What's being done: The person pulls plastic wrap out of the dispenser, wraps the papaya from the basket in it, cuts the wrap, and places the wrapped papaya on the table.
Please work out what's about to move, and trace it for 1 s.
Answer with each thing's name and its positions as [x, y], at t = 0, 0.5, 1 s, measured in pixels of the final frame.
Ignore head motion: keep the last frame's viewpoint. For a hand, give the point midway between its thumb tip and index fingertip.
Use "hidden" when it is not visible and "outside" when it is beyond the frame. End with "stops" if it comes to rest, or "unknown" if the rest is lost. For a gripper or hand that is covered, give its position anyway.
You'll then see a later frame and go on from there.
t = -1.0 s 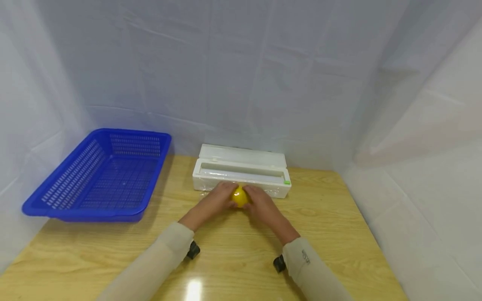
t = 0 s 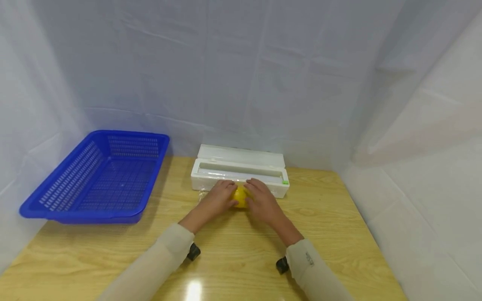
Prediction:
left hand: [232, 193] [235, 191] [245, 181]
right hand: [239, 190] [263, 185] [276, 180]

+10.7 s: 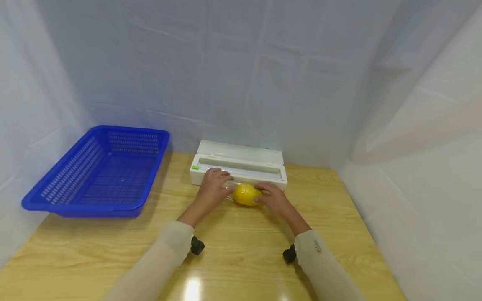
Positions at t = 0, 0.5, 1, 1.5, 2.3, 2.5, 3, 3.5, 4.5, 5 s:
yellow papaya: [247, 195] [246, 204] [244, 212] stops
sheet of clear plastic wrap: [242, 193] [245, 203] [244, 212] [242, 215] [239, 216] [239, 216] [240, 213] stops
left hand: [229, 184] [235, 196] [234, 200] [233, 201] [236, 201] stops
right hand: [247, 191] [243, 198] [239, 205] [239, 208] [230, 235] [230, 234] [235, 219] [236, 207] [237, 211] [235, 213]

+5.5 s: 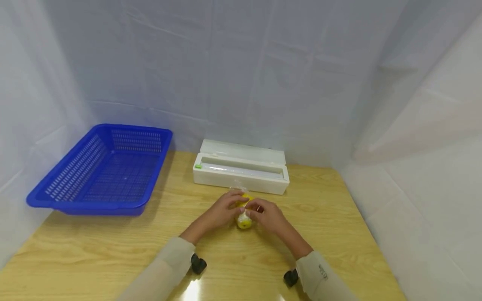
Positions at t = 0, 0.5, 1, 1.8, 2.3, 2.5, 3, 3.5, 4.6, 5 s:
sheet of clear plastic wrap: [243, 212] [243, 211] [245, 210] [250, 220] [247, 220] [247, 222] [247, 214] [248, 211] stops
right hand: [240, 208] [243, 200] [248, 207] [248, 210] [243, 226] [241, 232] [244, 216] [244, 204] stops

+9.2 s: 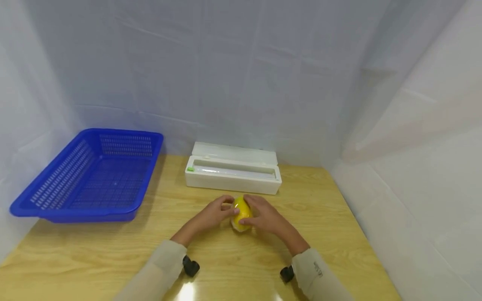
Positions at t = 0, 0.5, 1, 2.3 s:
yellow papaya: [241, 215] [237, 212] [237, 210] [234, 208]

